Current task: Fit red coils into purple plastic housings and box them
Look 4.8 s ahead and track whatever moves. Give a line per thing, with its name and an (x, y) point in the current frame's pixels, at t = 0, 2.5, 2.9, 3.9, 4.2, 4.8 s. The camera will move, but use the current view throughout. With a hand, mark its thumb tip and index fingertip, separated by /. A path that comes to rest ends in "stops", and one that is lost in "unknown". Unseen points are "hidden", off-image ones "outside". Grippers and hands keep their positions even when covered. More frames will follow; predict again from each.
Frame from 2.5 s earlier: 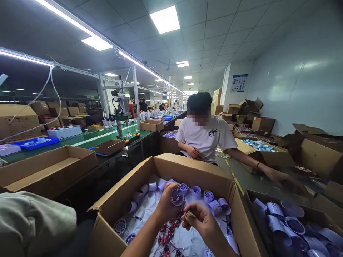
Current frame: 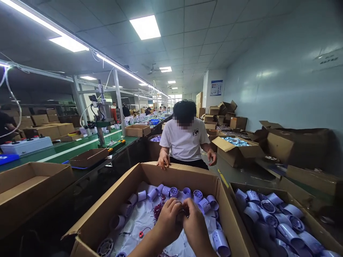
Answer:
purple plastic housing: hidden (146, 194) (177, 219) (164, 205) (165, 204) (167, 198)
red coil with wire leads: hidden hidden (184, 202) (184, 204) (183, 204) (183, 209)
left hand: (179, 217)/(185, 211) (152, 189)/(150, 191) (179, 214)/(185, 200) (160, 194)/(171, 185) (161, 193)/(170, 186) (168, 204)/(166, 190)
right hand: (183, 214)/(180, 210) outside (183, 208)/(182, 206) (181, 204)/(183, 205) (181, 203)/(181, 205) (184, 212)/(184, 207)

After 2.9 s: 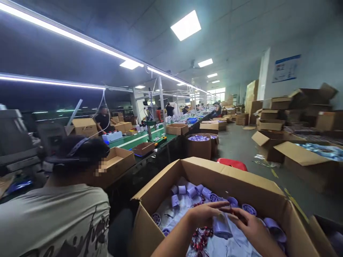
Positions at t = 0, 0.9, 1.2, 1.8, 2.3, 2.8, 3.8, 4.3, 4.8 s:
purple plastic housing: (221, 224) (207, 204) (208, 203) (209, 198) (211, 200) (211, 200) (221, 214) (223, 224) (224, 226)
red coil with wire leads: (230, 209) (230, 211) (230, 211) (232, 216) (227, 223) (228, 225) (222, 216) hidden hidden
left hand: (224, 219)/(231, 208) (203, 192)/(214, 187) (203, 191)/(213, 187) (210, 205)/(208, 190) (215, 211)/(213, 192) (212, 212)/(212, 191) (217, 228)/(228, 212) (218, 238)/(229, 222) (218, 239)/(228, 226)
right hand: (229, 215)/(227, 213) (228, 210)/(229, 213) (228, 210)/(227, 211) (233, 219)/(232, 215) (227, 226)/(224, 222) (225, 225)/(224, 225) (228, 216)/(218, 212) (233, 226)/(229, 217) (232, 226)/(226, 217)

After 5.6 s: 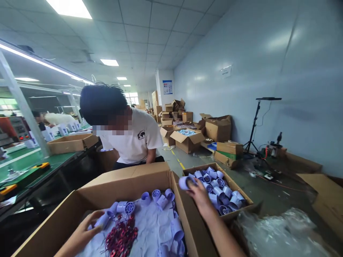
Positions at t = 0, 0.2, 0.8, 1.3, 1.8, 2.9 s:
purple plastic housing: hidden hidden (85, 224) (116, 224) (122, 240) (121, 248)
red coil with wire leads: hidden hidden hidden (137, 252) (137, 223) (131, 229)
left hand: (103, 225)/(103, 216) (88, 251)/(86, 247) (91, 231)/(84, 234) (123, 225)/(123, 223) (134, 229)/(138, 222) (130, 222)/(133, 237)

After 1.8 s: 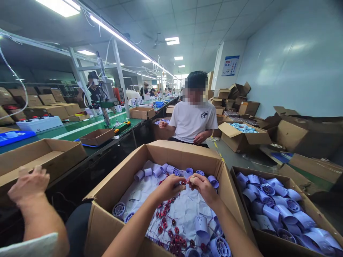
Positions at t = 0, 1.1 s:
red coil with wire leads: (190, 184) (183, 186)
left hand: (185, 187)/(187, 184) (186, 181)/(183, 191)
right hand: (191, 179)/(190, 184) (186, 188)/(176, 185)

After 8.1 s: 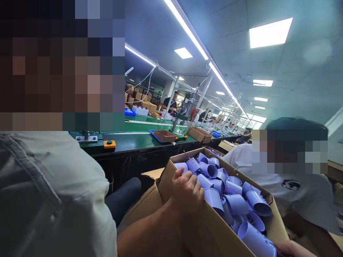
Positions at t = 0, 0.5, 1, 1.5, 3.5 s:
purple plastic housing: hidden hidden (202, 248) outside outside
red coil with wire leads: hidden hidden (218, 245) outside outside
left hand: (175, 167)/(197, 185) (157, 136)/(178, 139) outside/(222, 254) outside outside/(232, 256)

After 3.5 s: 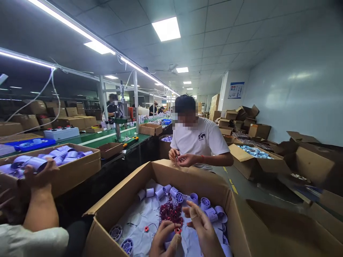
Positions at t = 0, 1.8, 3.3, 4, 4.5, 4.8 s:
purple plastic housing: (170, 244) (178, 214) (184, 224) stops
red coil with wire leads: (177, 231) (185, 232) (186, 224) hidden hidden hidden
left hand: (176, 234)/(180, 227) (182, 229)/(185, 208) (189, 232)/(191, 216) (186, 227)/(191, 215) (192, 231)/(191, 216) (190, 230)/(190, 216)
right hand: (191, 210)/(185, 204) (183, 236)/(183, 231) (187, 224)/(185, 223) (187, 224)/(183, 219) (189, 221)/(189, 216) (187, 219)/(187, 211)

